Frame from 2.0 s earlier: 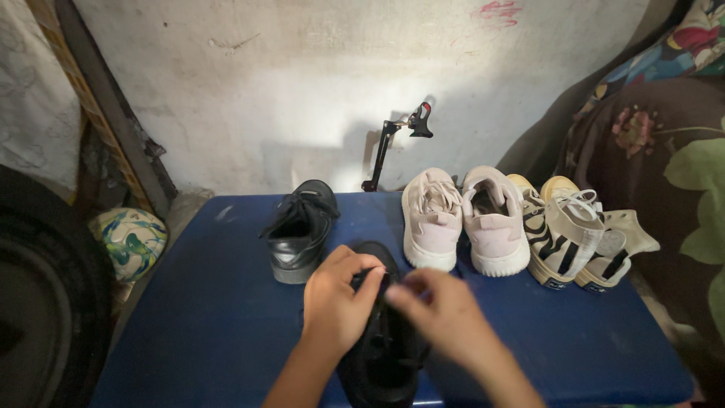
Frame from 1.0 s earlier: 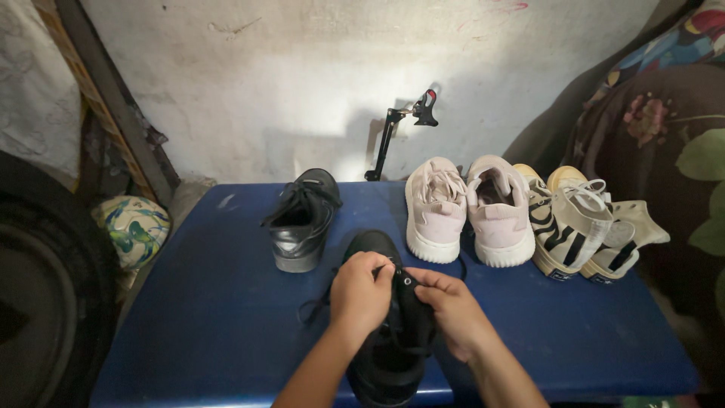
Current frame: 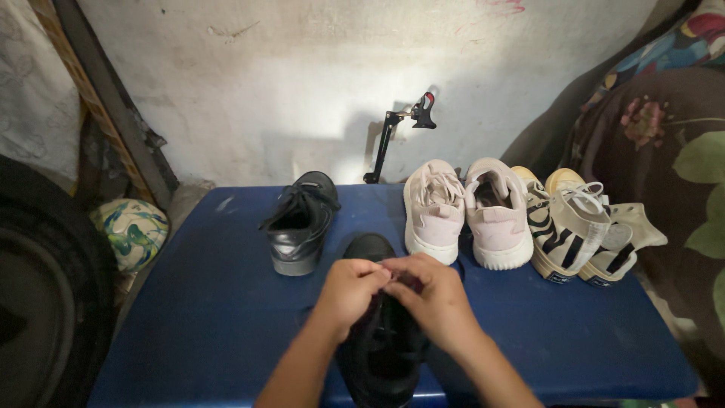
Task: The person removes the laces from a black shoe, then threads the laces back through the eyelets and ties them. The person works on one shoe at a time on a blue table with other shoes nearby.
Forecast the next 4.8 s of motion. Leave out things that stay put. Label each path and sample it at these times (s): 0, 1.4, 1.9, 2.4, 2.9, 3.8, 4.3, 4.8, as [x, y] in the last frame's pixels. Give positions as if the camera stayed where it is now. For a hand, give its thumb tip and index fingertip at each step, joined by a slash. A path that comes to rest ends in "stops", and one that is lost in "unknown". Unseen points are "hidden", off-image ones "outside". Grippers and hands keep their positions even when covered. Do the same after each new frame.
black shoelace: [391, 275] [392, 259] [396, 270] [394, 281] [397, 279] [398, 274] [399, 271] [391, 274]
left hand: [386, 273]/[391, 279] [386, 263]/[384, 260] [386, 267]/[382, 266] [386, 275]/[385, 275] [391, 275]/[389, 275] [392, 269]/[388, 276] [394, 269]/[389, 275] [381, 279]/[381, 271]
right hand: [393, 291]/[392, 266] [395, 254]/[401, 270] [407, 254]/[401, 277] [412, 297]/[399, 286] [414, 295]/[399, 283] [404, 280]/[399, 274] [405, 274]/[408, 277] [406, 271]/[409, 273]

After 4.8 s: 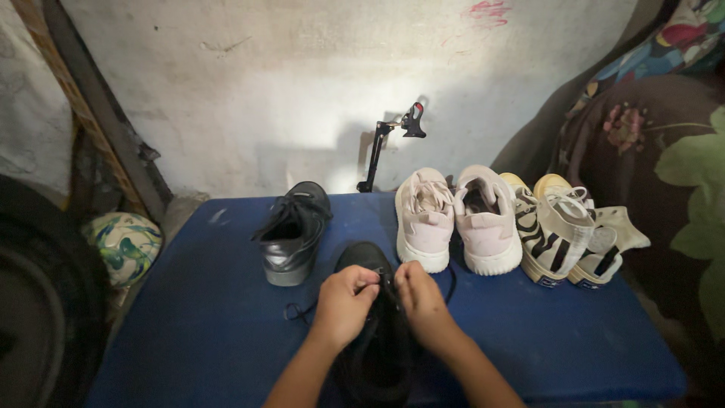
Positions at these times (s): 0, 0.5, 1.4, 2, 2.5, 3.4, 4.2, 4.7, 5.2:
left hand: [374, 286]/[374, 278] [380, 283]/[377, 281] [382, 277]/[376, 276] [376, 279]/[377, 279] [385, 281]/[383, 274] [373, 278]/[378, 283] [377, 276]/[373, 275] [387, 280]/[383, 280] [387, 280]/[384, 281]
right hand: [399, 278]/[402, 279] [407, 303]/[399, 288] [408, 297]/[392, 288] [386, 285]/[384, 279] [399, 271]/[396, 287] [384, 283]/[381, 271] [393, 302]/[397, 284] [408, 297]/[394, 284] [410, 288]/[397, 283]

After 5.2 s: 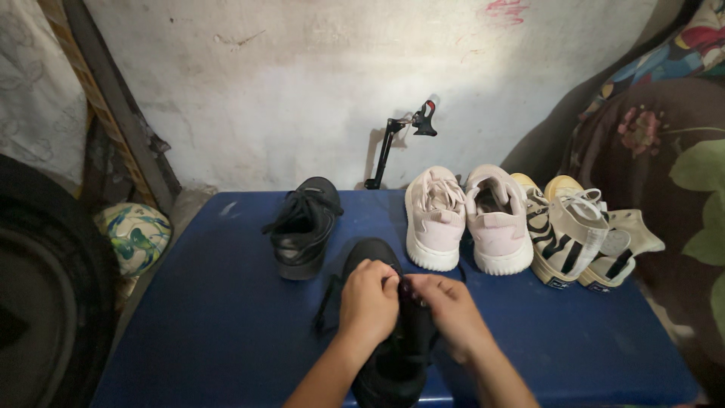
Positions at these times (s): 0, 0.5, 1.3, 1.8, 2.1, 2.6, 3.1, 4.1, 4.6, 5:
black shoe: [399, 329] [398, 327] [396, 326] [393, 327] [395, 327] [394, 327] [379, 324] [389, 329] [381, 330] [383, 330]
black shoelace: [402, 283] [401, 281] [399, 279] [396, 274] [398, 275] [402, 282] [451, 311] [420, 286] [427, 279] [418, 284]
left hand: [395, 277]/[391, 278] [395, 280]/[392, 279] [392, 281]/[390, 274] [388, 278]/[383, 266] [390, 277]/[384, 269] [392, 279]/[388, 271] [348, 261]/[344, 255] [357, 276]/[351, 265] [386, 309]/[365, 275] [388, 296]/[365, 268]
right hand: [418, 286]/[404, 281] [412, 283]/[409, 279] [412, 282]/[409, 275] [414, 278]/[412, 274] [408, 279]/[409, 282] [433, 268]/[424, 271] [470, 278]/[473, 278] [430, 274]/[426, 285] [463, 270]/[456, 279] [415, 291]/[415, 265]

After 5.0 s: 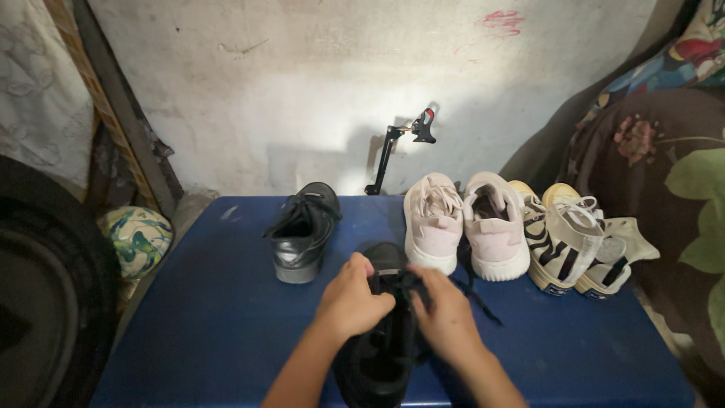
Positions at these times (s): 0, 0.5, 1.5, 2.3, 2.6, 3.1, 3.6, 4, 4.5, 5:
black shoe: [382, 330] [383, 325] [389, 329] [383, 326] [381, 326] [381, 325] [382, 324] [387, 323] [411, 322] [420, 325]
black shoelace: [417, 286] [468, 291] [420, 285] [415, 295] [415, 299] [414, 300] [415, 299] [424, 290] [425, 291] [421, 286]
left hand: [387, 297]/[366, 270] [383, 285]/[375, 273] [397, 280]/[400, 280] [390, 292]/[376, 273] [377, 285]/[367, 267] [371, 280]/[368, 271] [381, 299]/[368, 271] [381, 306]/[377, 287] [371, 289]/[373, 283] [403, 284]/[400, 282]
right hand: [414, 292]/[414, 267] [508, 274]/[502, 283] [425, 286]/[433, 286] [423, 306]/[424, 296] [423, 308]/[422, 302] [423, 310]/[423, 304] [422, 309]/[422, 303] [431, 290]/[432, 279] [435, 304]/[424, 287] [434, 300]/[431, 289]

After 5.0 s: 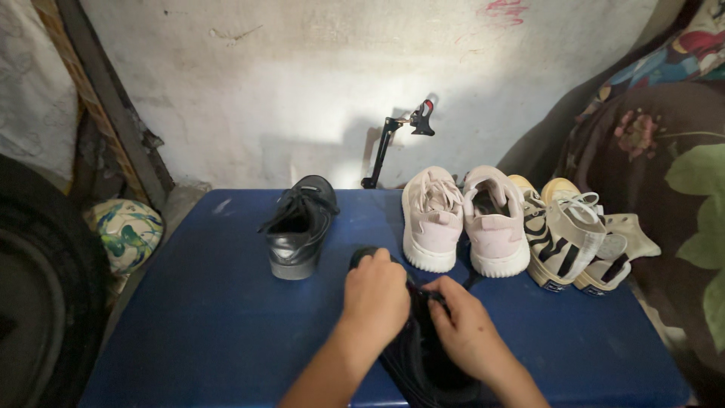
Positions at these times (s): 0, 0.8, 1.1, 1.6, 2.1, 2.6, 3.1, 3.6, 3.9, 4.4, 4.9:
black shoelace: [419, 290] [398, 278] [396, 274] [389, 274] [398, 256] [391, 266] [389, 238] [404, 248] [409, 248] [444, 261] [424, 275]
left hand: [400, 289]/[397, 286] [394, 280]/[388, 274] [398, 283]/[390, 265] [384, 265]/[389, 265] [415, 278]/[400, 279] [413, 281]/[415, 261] [415, 267]/[413, 270] [412, 281]/[420, 260] [373, 253]/[362, 241] [430, 261]/[428, 265] [413, 281]/[407, 277]
right hand: [433, 304]/[430, 293] [413, 303]/[413, 274] [403, 274]/[398, 268] [404, 291]/[402, 274] [403, 254]/[396, 247] [419, 248]/[421, 261] [420, 260]/[422, 255] [430, 231]/[435, 241] [455, 240]/[459, 243] [463, 253]/[485, 238] [441, 275]/[444, 275]

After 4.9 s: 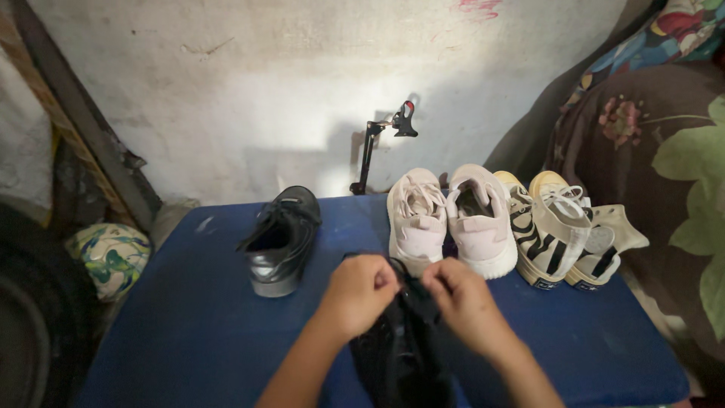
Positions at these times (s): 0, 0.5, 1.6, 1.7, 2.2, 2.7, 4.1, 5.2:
black shoelace: [408, 281] [401, 287] [403, 292] [403, 293] [401, 294] [406, 299] [408, 301] [410, 252]
left hand: [396, 288]/[390, 284] [394, 299]/[393, 290] [396, 297]/[395, 293] [397, 297]/[394, 294] [395, 300]/[393, 298] stops
right hand: [426, 280]/[429, 279] [417, 294]/[418, 285] [413, 295]/[411, 293] [413, 295]/[411, 292] [419, 301]/[423, 298] [426, 311]/[420, 306] [422, 307]/[418, 301] [439, 248]/[429, 266]

